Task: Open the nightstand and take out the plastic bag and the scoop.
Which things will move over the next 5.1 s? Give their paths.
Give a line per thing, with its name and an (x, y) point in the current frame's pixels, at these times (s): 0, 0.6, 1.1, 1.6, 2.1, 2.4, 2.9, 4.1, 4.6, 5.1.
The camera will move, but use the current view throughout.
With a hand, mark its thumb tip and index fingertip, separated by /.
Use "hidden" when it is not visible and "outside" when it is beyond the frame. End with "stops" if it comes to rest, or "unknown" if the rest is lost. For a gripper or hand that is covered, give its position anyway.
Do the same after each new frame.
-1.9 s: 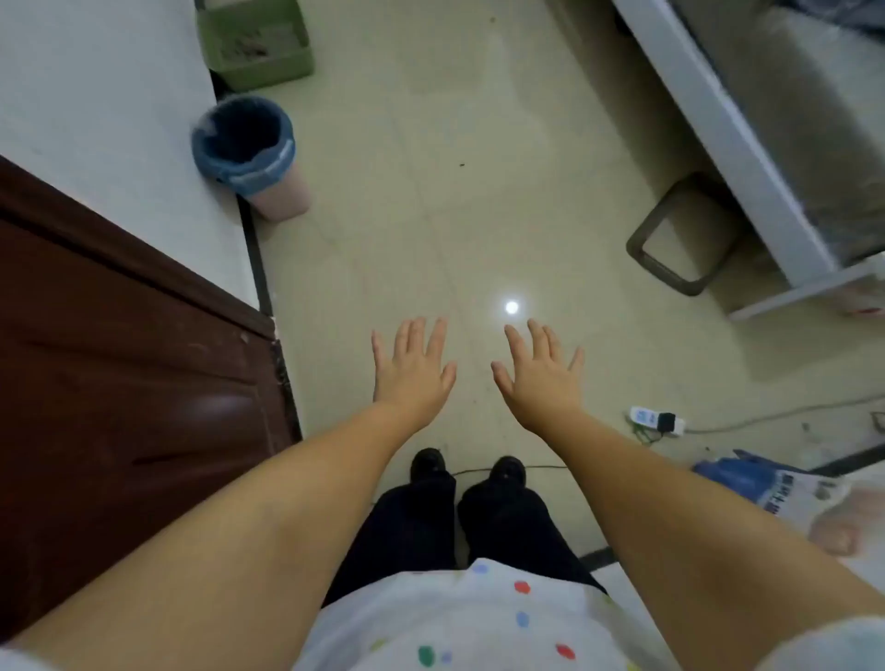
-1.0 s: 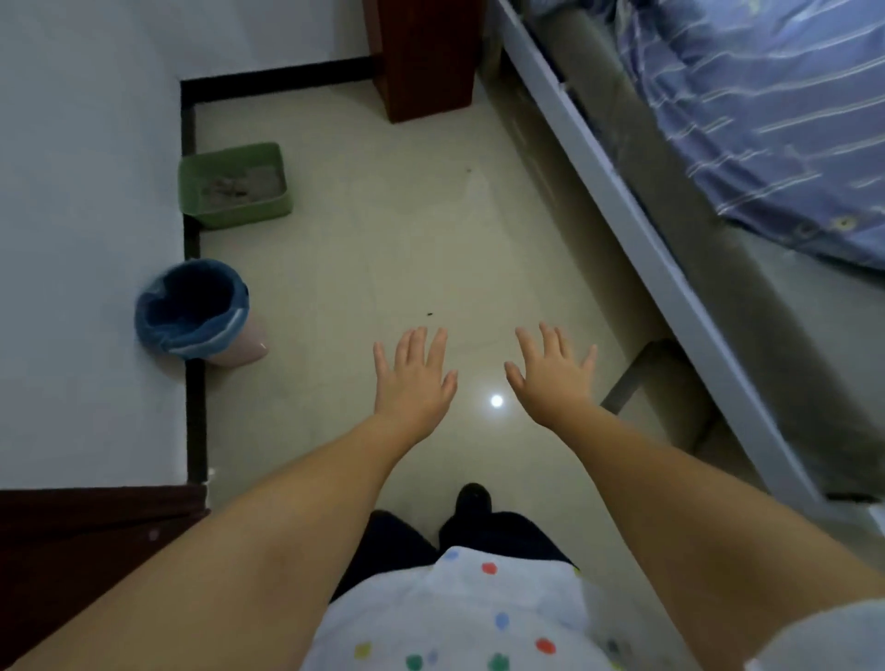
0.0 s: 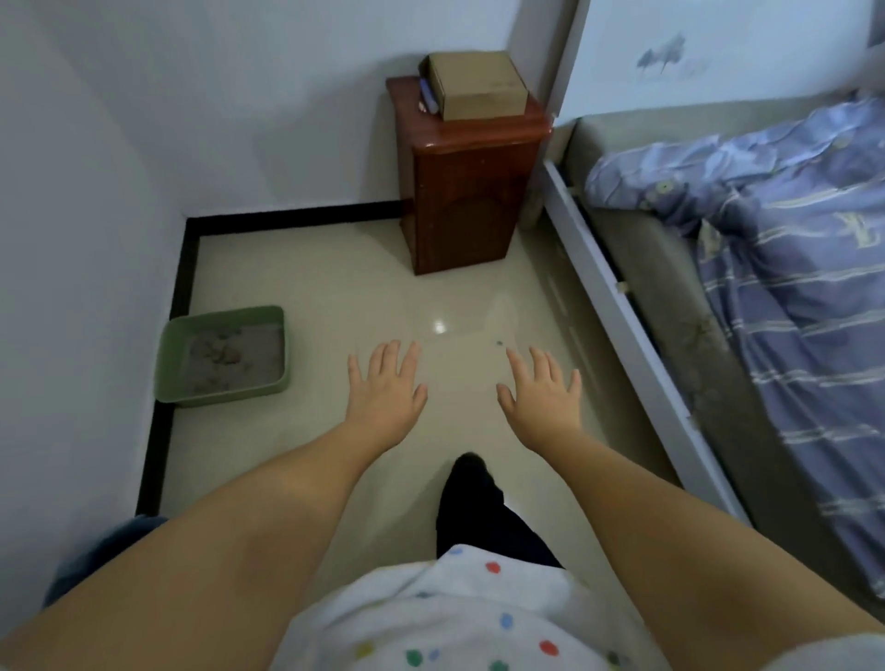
red-brown wooden nightstand door: (466, 228) (466, 228) (466, 228) (474, 215) (470, 215) (468, 218) (474, 242) (555, 254) (517, 228) (517, 228)
left hand: (421, 378)/(410, 337) (421, 208)/(405, 189) (437, 209)/(419, 205) (438, 227)/(417, 211) (422, 215)/(408, 204) (420, 212)/(412, 204) (449, 245)/(442, 250) (513, 262)/(519, 257) (430, 231)/(422, 218) (431, 237)/(428, 239)
right hand: (503, 380)/(512, 344) (475, 197)/(476, 180) (453, 203)/(447, 191) (438, 222)/(431, 209) (438, 200)/(428, 189) (434, 198)/(426, 185) (444, 217)/(450, 227) (535, 208)/(535, 193) (449, 236)/(448, 237) (442, 231)/(439, 233)

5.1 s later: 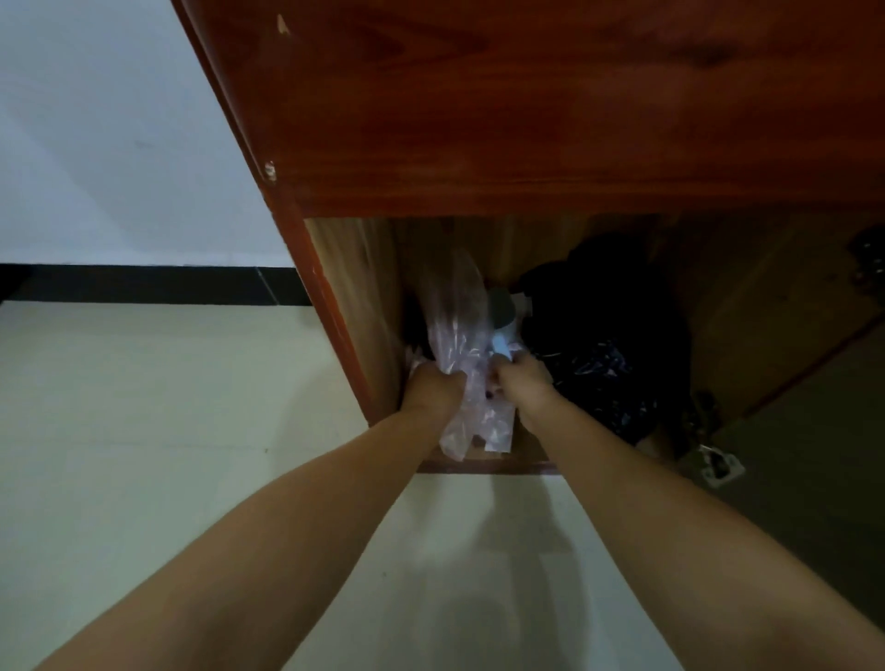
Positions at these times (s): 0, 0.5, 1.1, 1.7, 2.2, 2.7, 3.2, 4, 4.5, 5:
red-brown wooden nightstand door: (816, 457) (816, 457) hidden hidden hidden hidden hidden outside outside (650, 593)
translucent plastic bag with red print: (456, 346) (413, 471) outside hidden hidden outside outside stops
light blue plastic scoop: (502, 332) (542, 446) (295, 591) outside outside outside outside stops
left hand: (456, 378)/(449, 381) (417, 448)/(442, 482) (143, 669)/outside outside outside outside outside outside unknown
right hand: (495, 358)/(486, 362) (554, 481)/(559, 494) (243, 624)/(218, 647) outside outside outside outside unknown

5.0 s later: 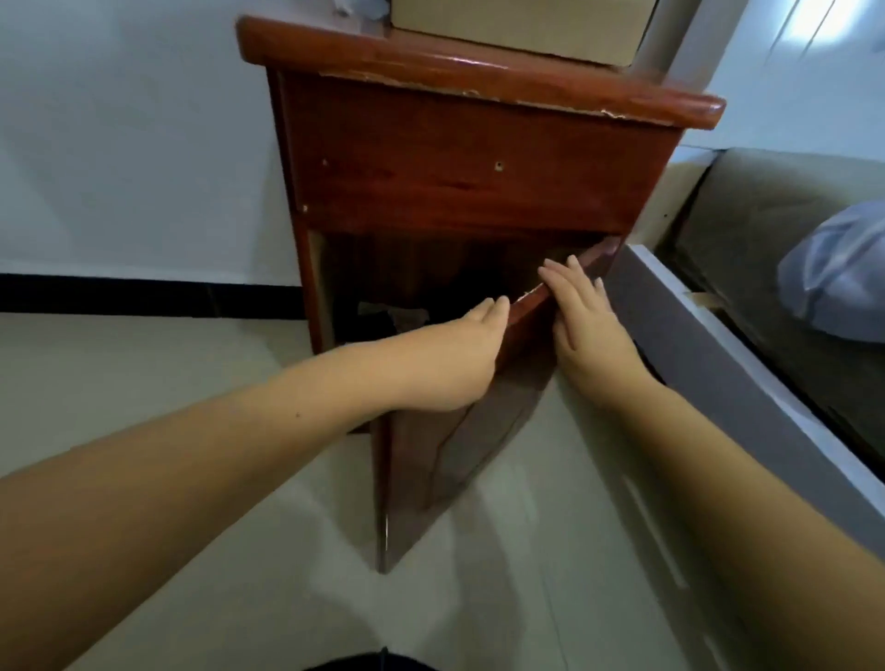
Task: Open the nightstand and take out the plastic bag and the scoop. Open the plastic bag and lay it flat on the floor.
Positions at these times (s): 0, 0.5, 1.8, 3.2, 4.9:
red-brown wooden nightstand door: (477, 415) (460, 329) hidden hidden hidden
left hand: (491, 341)/(506, 286) (380, 294)/(405, 255) unknown
right hand: (563, 316)/(540, 263) (489, 302)/(491, 250) outside unknown

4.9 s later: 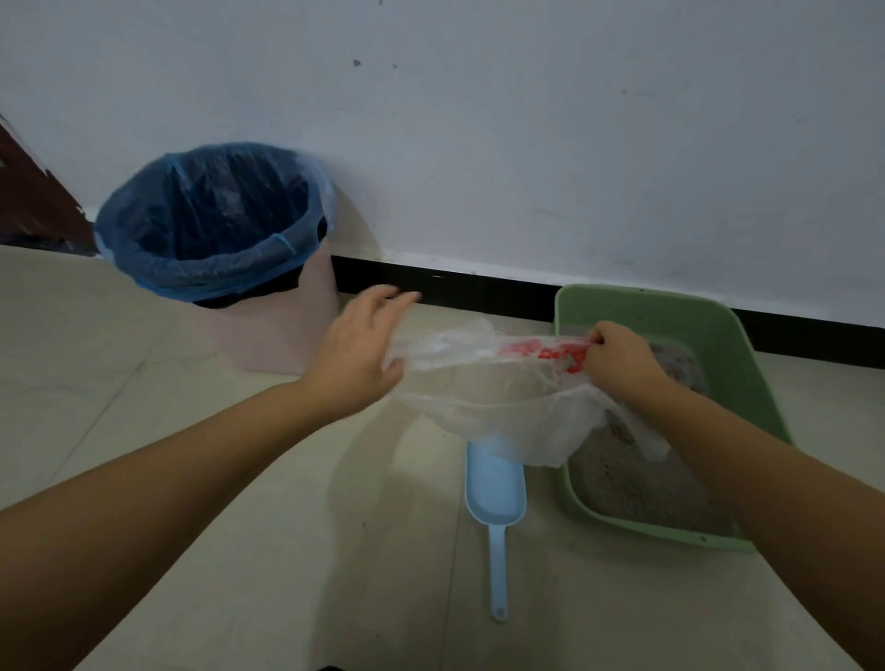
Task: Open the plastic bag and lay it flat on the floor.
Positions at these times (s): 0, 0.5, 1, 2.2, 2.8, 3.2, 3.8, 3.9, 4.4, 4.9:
translucent plastic bag with red print: (505, 387) (485, 387) (505, 415) (371, 457) (399, 434) (397, 433) (395, 442) stops
left hand: (405, 358)/(416, 297) (477, 430)/(510, 414) (461, 416)/(474, 362) (297, 424)/(281, 443) (371, 507)/(398, 448) (358, 493)/(394, 480) (348, 490)/(361, 435) (340, 487)/(352, 437) (391, 532)/(426, 517) (378, 429)/(381, 434)
right hand: (599, 349)/(584, 356) (526, 367)/(544, 391) (556, 320)/(555, 342) (454, 506)/(461, 510) (423, 464)/(420, 480) (415, 403)/(415, 383) (452, 444)/(436, 447) (466, 434)/(447, 439) (418, 406)/(397, 395) (453, 440)/(434, 453)

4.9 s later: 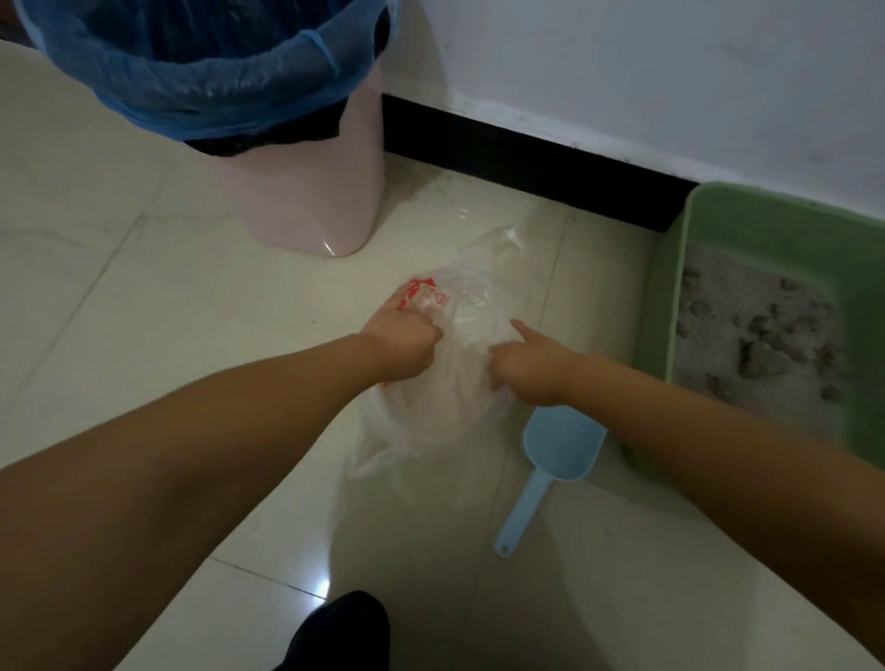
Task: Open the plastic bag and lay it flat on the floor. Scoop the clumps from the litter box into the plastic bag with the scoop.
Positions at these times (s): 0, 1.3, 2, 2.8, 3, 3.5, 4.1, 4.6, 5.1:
light blue plastic scoop: (560, 445) (832, 328) (825, 361) (757, 422) (747, 405) (702, 390) (731, 393) (656, 309) (497, 333)
large gray litter clump: (763, 360) (763, 360) (763, 360) (696, 393) (680, 384) (655, 368) (715, 397) (649, 328) (482, 346)
left hand: (425, 343)/(425, 346) (664, 352)/(643, 361) (667, 366)/(646, 349) (653, 391)/(638, 380) (643, 398)/(630, 384) (650, 396)/(637, 385) (649, 391)/(650, 408) (650, 391)/(645, 383) (651, 408)/(632, 389)
right hand: (515, 370)/(487, 379) (878, 386)/(883, 382) outside (815, 463)/(848, 489) (809, 436)/(826, 454) (757, 430)/(775, 460) (793, 436)/(802, 482) (735, 337)/(769, 380) (532, 319)/(578, 333)

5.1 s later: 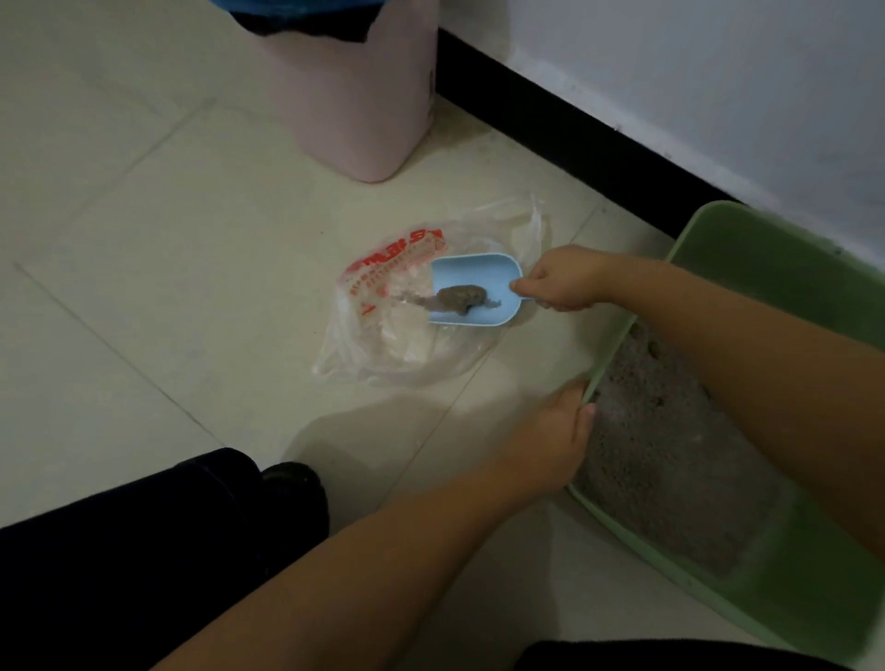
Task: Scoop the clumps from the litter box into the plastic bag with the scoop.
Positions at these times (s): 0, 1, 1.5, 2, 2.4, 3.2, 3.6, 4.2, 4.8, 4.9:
light blue plastic scoop: (477, 289) (871, 425) (774, 421) (757, 390) (722, 370) (756, 368) (767, 370) (726, 306) (739, 333) (722, 349)
large gray litter clump: (459, 297) (423, 300) stops
bunch of small gray litter clumps: (768, 406) (768, 406) (768, 406) (738, 376) (715, 337) (762, 339) (768, 372) (726, 286) (746, 316) (730, 332)
left hand: (591, 398)/(586, 380) (611, 370)/(607, 360) (613, 353)/(604, 347) (610, 354)/(604, 339) stops
right hand: (508, 281)/(548, 308) outside (818, 445)/(812, 469) (803, 405)/(805, 426) (753, 405)/(740, 439) (778, 422)/(767, 458) (795, 408)/(777, 439) (750, 335)/(739, 369) (757, 379)/(740, 413) (749, 390)/(738, 427)

